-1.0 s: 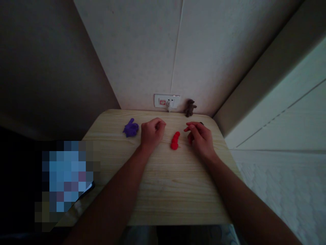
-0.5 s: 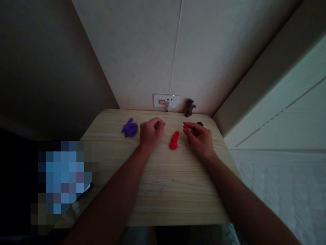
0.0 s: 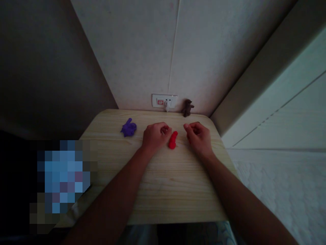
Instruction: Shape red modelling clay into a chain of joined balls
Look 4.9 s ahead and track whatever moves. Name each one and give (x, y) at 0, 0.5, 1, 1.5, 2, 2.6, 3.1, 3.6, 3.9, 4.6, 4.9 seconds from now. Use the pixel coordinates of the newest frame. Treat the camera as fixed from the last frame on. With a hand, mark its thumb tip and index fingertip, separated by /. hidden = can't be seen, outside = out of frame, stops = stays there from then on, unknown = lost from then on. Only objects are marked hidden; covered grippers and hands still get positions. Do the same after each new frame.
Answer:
chain of red clay balls: (173, 140) (173, 138) (173, 128) (172, 126) (169, 129) (168, 126) (174, 133) stops
left hand: (170, 129)/(169, 132) (177, 138)/(172, 138) (178, 129)/(174, 128) (177, 128)/(173, 124) (171, 125)/(171, 122) (171, 122)/(172, 123) (182, 132)/(181, 130) stops
right hand: (184, 124)/(186, 130) (184, 124)/(185, 128) (187, 124)/(185, 121) (183, 125)/(184, 134) (187, 125)/(184, 118) (182, 126)/(183, 125) (182, 126)/(181, 122) (190, 121)/(185, 128) (183, 126)/(184, 121) (182, 127)/(182, 124) (182, 127)/(182, 124)

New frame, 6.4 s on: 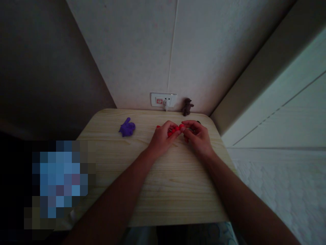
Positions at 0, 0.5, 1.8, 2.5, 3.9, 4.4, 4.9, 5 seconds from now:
small red clay piece: (182, 127) (182, 126) (183, 126) (187, 126) stops
right hand: (180, 128)/(182, 124) (180, 128)/(181, 127) (180, 127)/(180, 125) (183, 125)/(184, 124) (190, 121)/(186, 121) (183, 124)/(189, 125) (187, 122)/(189, 125) (187, 122)/(189, 125)

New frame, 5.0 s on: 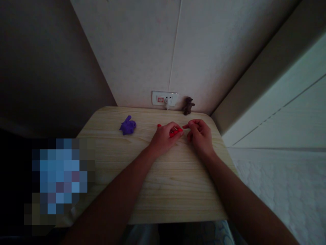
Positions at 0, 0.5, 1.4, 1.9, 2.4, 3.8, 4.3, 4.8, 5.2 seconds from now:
right hand: (189, 120)/(190, 124) (188, 120)/(189, 125) (187, 120)/(187, 125) (186, 121)/(184, 127) stops

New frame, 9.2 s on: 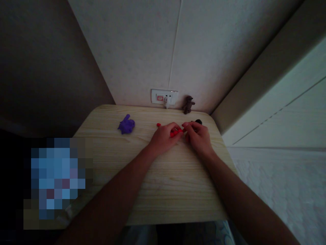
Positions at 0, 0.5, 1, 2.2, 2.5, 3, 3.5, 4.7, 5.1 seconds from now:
small red clay piece: (184, 127) (187, 124) (187, 124) (192, 122) (189, 122) (192, 121) (190, 123) (183, 128) (183, 127)
right hand: (184, 121)/(182, 129) (185, 123)/(184, 122) (187, 119)/(183, 125) (192, 120)/(190, 119) (185, 122)/(186, 121) (190, 121)/(188, 118) (187, 121)/(188, 120) (183, 126)/(179, 125) (183, 127)/(181, 128)

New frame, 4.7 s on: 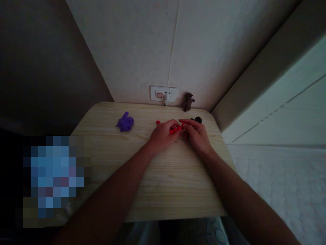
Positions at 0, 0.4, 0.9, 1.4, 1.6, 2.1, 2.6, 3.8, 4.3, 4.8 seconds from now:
small red clay piece: (183, 126) (182, 125) (182, 126) (182, 126) (183, 127) (182, 126) (182, 126) (183, 124) (187, 123) (189, 123)
right hand: (183, 124)/(179, 122) (183, 125)/(181, 126) (183, 123)/(181, 128) (183, 123)/(180, 127) (183, 124)/(180, 128) (183, 124)/(180, 127) (183, 124)/(180, 127) (181, 123)/(180, 123) (183, 121)/(187, 123) (191, 115)/(187, 124)

